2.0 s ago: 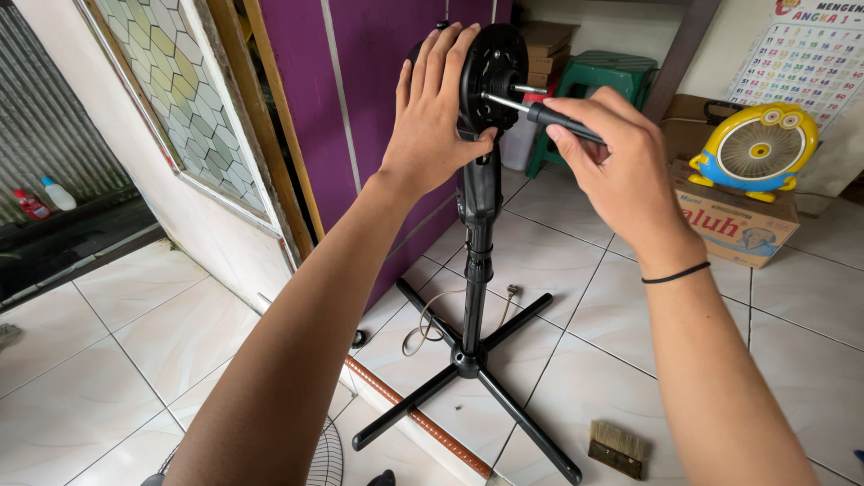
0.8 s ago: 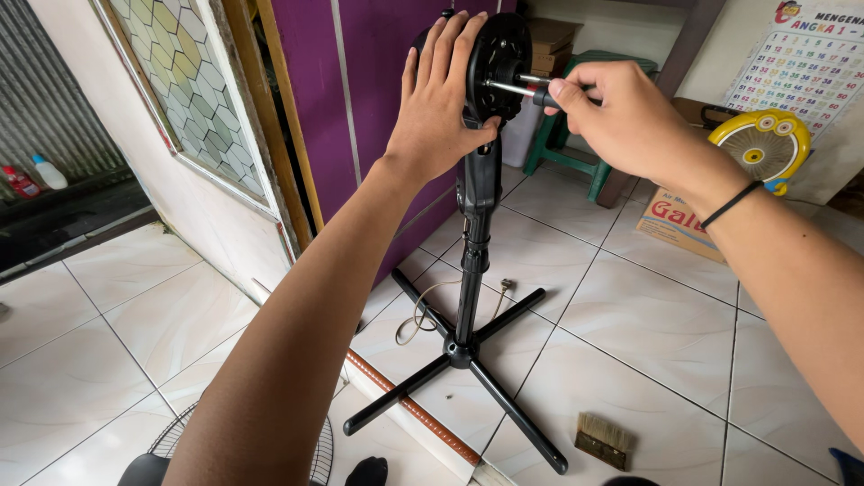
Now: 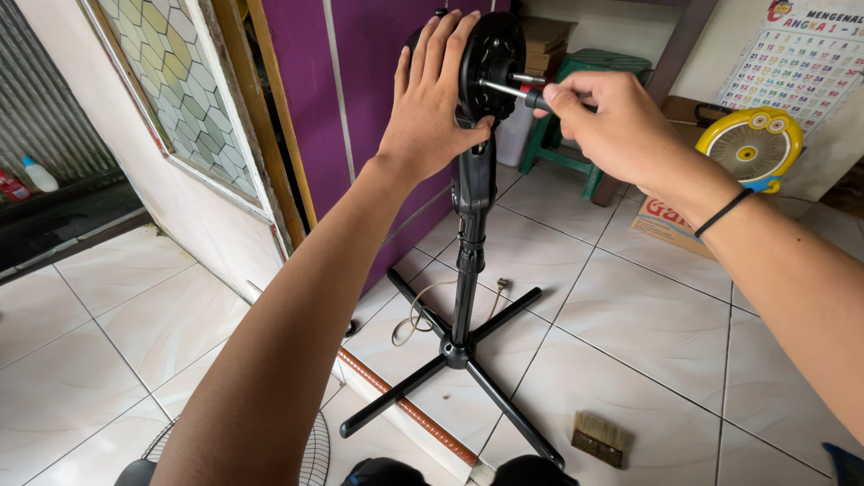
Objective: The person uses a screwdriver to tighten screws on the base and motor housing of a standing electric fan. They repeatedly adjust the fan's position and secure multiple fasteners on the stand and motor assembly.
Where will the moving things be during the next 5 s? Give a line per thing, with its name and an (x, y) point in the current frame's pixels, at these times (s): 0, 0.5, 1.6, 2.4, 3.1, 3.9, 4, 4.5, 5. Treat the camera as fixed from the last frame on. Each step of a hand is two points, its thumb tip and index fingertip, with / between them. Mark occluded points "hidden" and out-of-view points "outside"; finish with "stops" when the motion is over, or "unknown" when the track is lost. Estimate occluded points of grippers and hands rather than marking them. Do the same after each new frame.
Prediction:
right hand: (543, 100)/(550, 111) (550, 104)/(558, 97) (548, 103)/(555, 99) (545, 113)/(562, 93) (544, 114)/(550, 101) (542, 110)/(549, 99) (541, 110)/(550, 94) (548, 91)/(538, 110) (540, 116)/(556, 96)

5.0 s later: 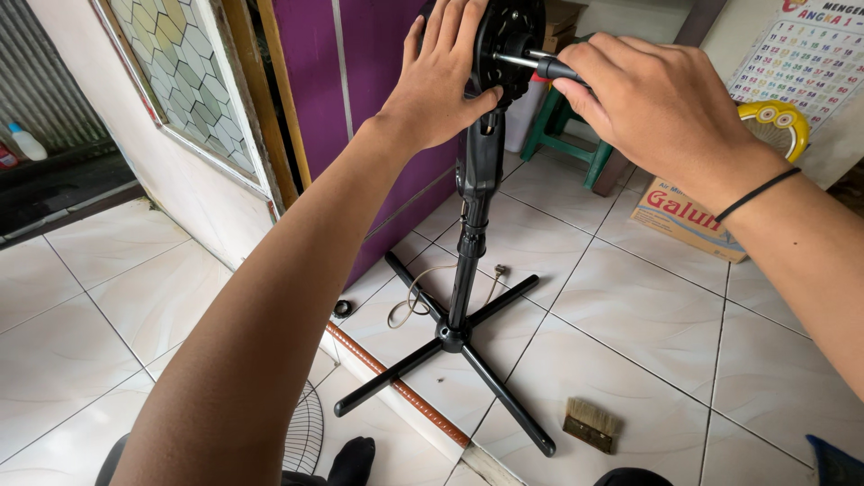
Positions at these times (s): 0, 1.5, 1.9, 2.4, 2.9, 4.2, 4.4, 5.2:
right hand: (558, 91)/(576, 70) (561, 92)/(571, 70) (565, 61)/(562, 89) (566, 87)/(585, 63) (568, 82)/(583, 66) (575, 61)/(560, 90) (567, 84)/(578, 65) (571, 92)/(592, 74)

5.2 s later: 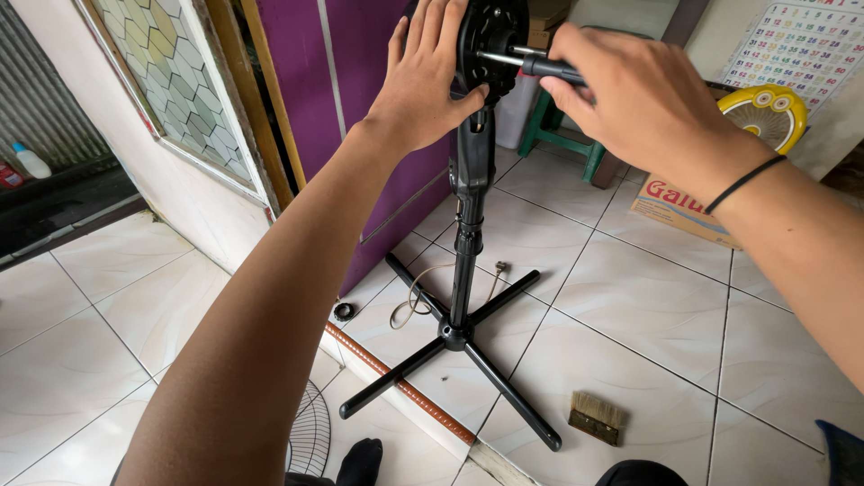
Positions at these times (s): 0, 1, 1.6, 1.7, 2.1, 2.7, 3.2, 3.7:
black-handled screwdriver: (537, 66) (533, 65) (534, 68) (534, 65) (538, 65) (532, 66) (536, 69) (542, 123)
left hand: (480, 91)/outside (480, 93)/outside (480, 93)/outside (480, 92)/outside (484, 92)/(468, 1) (485, 90)/(472, 7) (486, 92)/(469, 22) (474, 139)/(430, 66)
right hand: (549, 88)/(569, 69) (546, 68)/(556, 74) (548, 92)/(566, 68) (545, 86)/(569, 68) (545, 76)/(545, 73) (531, 78)/(525, 54) (537, 80)/(536, 65) (540, 137)/(544, 124)

